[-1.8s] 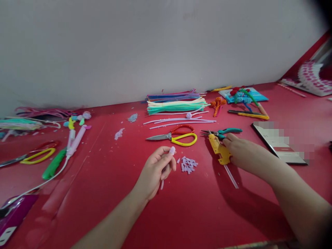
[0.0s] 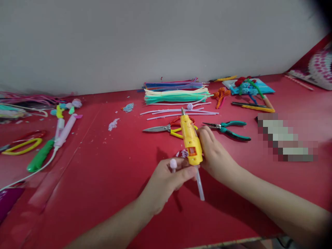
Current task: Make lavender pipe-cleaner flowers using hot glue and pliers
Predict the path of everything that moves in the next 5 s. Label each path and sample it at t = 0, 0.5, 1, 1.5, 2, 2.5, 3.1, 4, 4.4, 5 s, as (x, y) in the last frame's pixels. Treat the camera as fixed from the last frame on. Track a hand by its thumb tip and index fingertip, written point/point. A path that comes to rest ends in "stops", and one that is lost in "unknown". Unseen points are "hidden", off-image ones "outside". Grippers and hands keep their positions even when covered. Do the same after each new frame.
yellow hot glue gun: (191, 142) (195, 142) (194, 142) (197, 140) (218, 120) (216, 135) (217, 141) stops
lavender pipe-cleaner stem with flower bud: (173, 165) (176, 168) (171, 165) (172, 167) (171, 153) (173, 146) stops
left hand: (196, 168)/(196, 173) (199, 169)/(201, 182) (199, 171)/(196, 175) (199, 172)/(197, 177) (178, 156)/(182, 160) (176, 145)/(176, 153) (175, 148)/(172, 156) stops
right hand: (198, 150)/(195, 145) (199, 145)/(192, 144) (198, 148)/(191, 145) (201, 145)/(194, 143) (210, 132)/(208, 126) (209, 150)/(204, 152) (213, 149)/(213, 165) stops

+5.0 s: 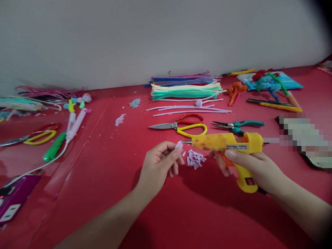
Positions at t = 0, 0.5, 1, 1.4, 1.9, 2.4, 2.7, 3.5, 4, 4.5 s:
yellow hot glue gun: (232, 145) (232, 148) (215, 152) (233, 145) stops
lavender pipe-cleaner stem with flower bud: (179, 146) (179, 145) (180, 144) (173, 140) (173, 142) (189, 155) (190, 158) (190, 161) stops
small lavender pipe-cleaner piece: (184, 154) (184, 154) (184, 154) (184, 154) (189, 154) (196, 155) (196, 157) (194, 156) (195, 155) hidden
left hand: (181, 149)/(180, 157) (181, 148)/(182, 154) (182, 146)/(182, 150) (176, 142)/(176, 147) (176, 143)/(177, 149) (189, 158)/(191, 164) (189, 161)/(193, 165) (191, 163)/(194, 170) stops
right hand: (224, 152)/(225, 170) (220, 157)/(216, 168) (238, 152)/(218, 147) (206, 151)/(204, 154) (190, 146)/(187, 148) (201, 156)/(198, 147) (202, 158)/(199, 148) (202, 161)/(197, 154) (196, 156)/(197, 161) (195, 157)/(197, 162)

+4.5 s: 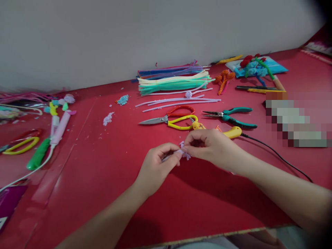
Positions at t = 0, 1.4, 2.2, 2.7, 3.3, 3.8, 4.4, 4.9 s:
yellow hot glue gun: (219, 132) (219, 132) (219, 132) (219, 132) (209, 139) (222, 138) (223, 123) (218, 118)
lavender pipe-cleaner stem with flower bud: (180, 152) (179, 152) (180, 152) (180, 151) (166, 142) (162, 139) (162, 135) (162, 136)
left hand: (182, 153)/(182, 161) (180, 153)/(181, 163) (181, 153)/(182, 163) (182, 152)/(183, 161) (167, 143)/(172, 147) (162, 140)/(166, 146) (164, 137)/(166, 141) (162, 136)/(167, 142)
right hand: (185, 149)/(187, 153) (184, 150)/(185, 153) (187, 150)/(187, 153) (184, 148)/(187, 152) (228, 137)/(213, 131) (209, 152)/(208, 144) (200, 135)/(197, 126) (206, 140)/(203, 134)

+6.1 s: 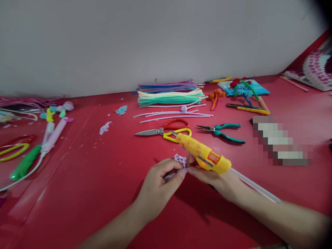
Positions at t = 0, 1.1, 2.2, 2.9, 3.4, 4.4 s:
yellow hot glue gun: hidden (218, 155) (217, 154) (199, 155) (196, 157) (197, 167)
lavender pipe-cleaner stem with flower bud: (182, 171) (166, 148) (167, 148) (164, 146) (165, 147) (173, 152)
left hand: (185, 172)/(186, 178) (166, 152)/(170, 156) (167, 152)/(171, 157) (165, 148)/(167, 153) (165, 148)/(169, 152) (174, 155)/(176, 162)

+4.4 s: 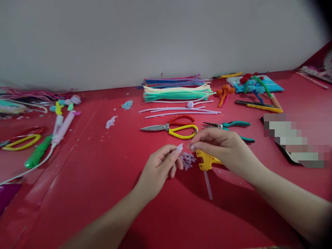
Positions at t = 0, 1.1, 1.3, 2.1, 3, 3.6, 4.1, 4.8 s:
lavender pipe-cleaner stem with flower bud: (179, 148) (186, 154) (185, 154) (184, 157) (187, 155) (187, 155) (186, 157) (187, 161)
left hand: (181, 150)/(182, 158) (185, 157)/(188, 164) (185, 158)/(187, 165) (185, 158)/(187, 165) (185, 159)/(189, 163) (185, 159)/(189, 163) (188, 160)/(190, 165) (188, 165)/(190, 170)
right hand: (195, 147)/(193, 147) (190, 153)/(192, 155) (190, 153)/(192, 154) (194, 154)/(193, 157) (193, 153)/(196, 156) (192, 153)/(196, 157) (192, 154)/(196, 157) (193, 158)/(195, 162)

